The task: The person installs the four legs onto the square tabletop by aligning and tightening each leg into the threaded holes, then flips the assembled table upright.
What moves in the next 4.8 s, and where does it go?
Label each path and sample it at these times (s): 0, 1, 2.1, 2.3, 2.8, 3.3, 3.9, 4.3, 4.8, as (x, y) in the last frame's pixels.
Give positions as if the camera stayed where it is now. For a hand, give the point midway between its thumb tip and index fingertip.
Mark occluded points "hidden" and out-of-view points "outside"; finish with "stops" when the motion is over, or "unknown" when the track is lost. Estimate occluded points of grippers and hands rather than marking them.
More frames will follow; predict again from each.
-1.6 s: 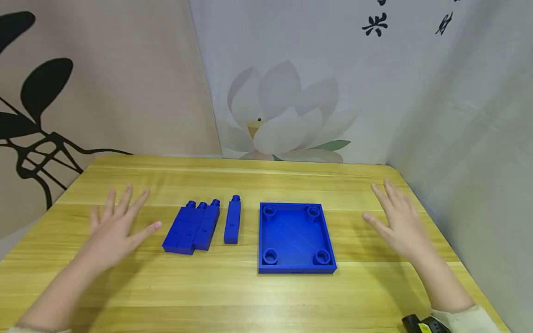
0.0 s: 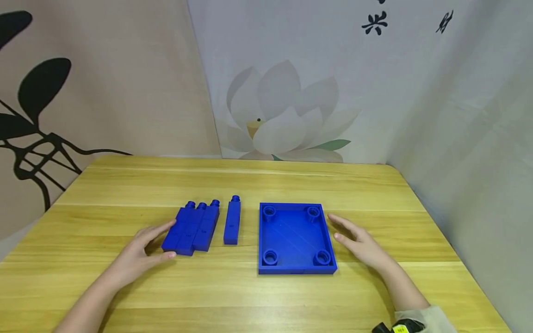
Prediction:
blue plastic table leg: (178, 228) (176, 227) (173, 226) (171, 225) (166, 221) (164, 214) (177, 211) (194, 204) (217, 189)
left hand: (171, 237) (172, 238) (164, 232) (162, 230) (153, 227) (151, 222) (161, 218) (177, 210) (199, 192)

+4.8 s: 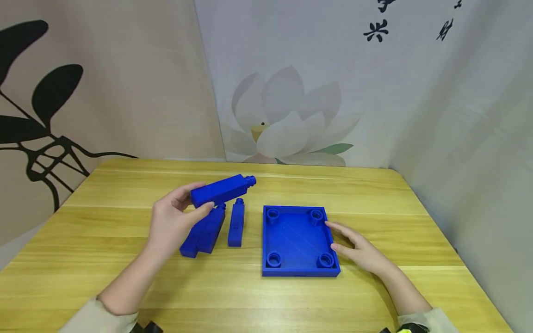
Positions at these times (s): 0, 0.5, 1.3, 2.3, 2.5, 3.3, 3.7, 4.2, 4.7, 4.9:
blue plastic table leg: (222, 191) (247, 185) (285, 185) (314, 188) (317, 190) (322, 196) (322, 200) stops
left hand: (205, 194) (232, 182) (281, 173) (313, 175) (316, 177) (322, 182) (323, 185) stops
right hand: (323, 233) (323, 233) (323, 233) (324, 232) (323, 232) (324, 233) (324, 237) (326, 246) unknown

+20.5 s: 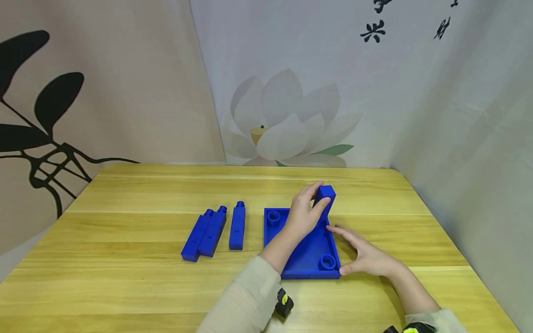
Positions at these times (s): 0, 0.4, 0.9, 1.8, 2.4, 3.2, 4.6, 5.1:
left hand: (322, 189) (321, 189) (323, 190) (322, 191) (322, 190) (305, 193) (241, 215) (204, 221)

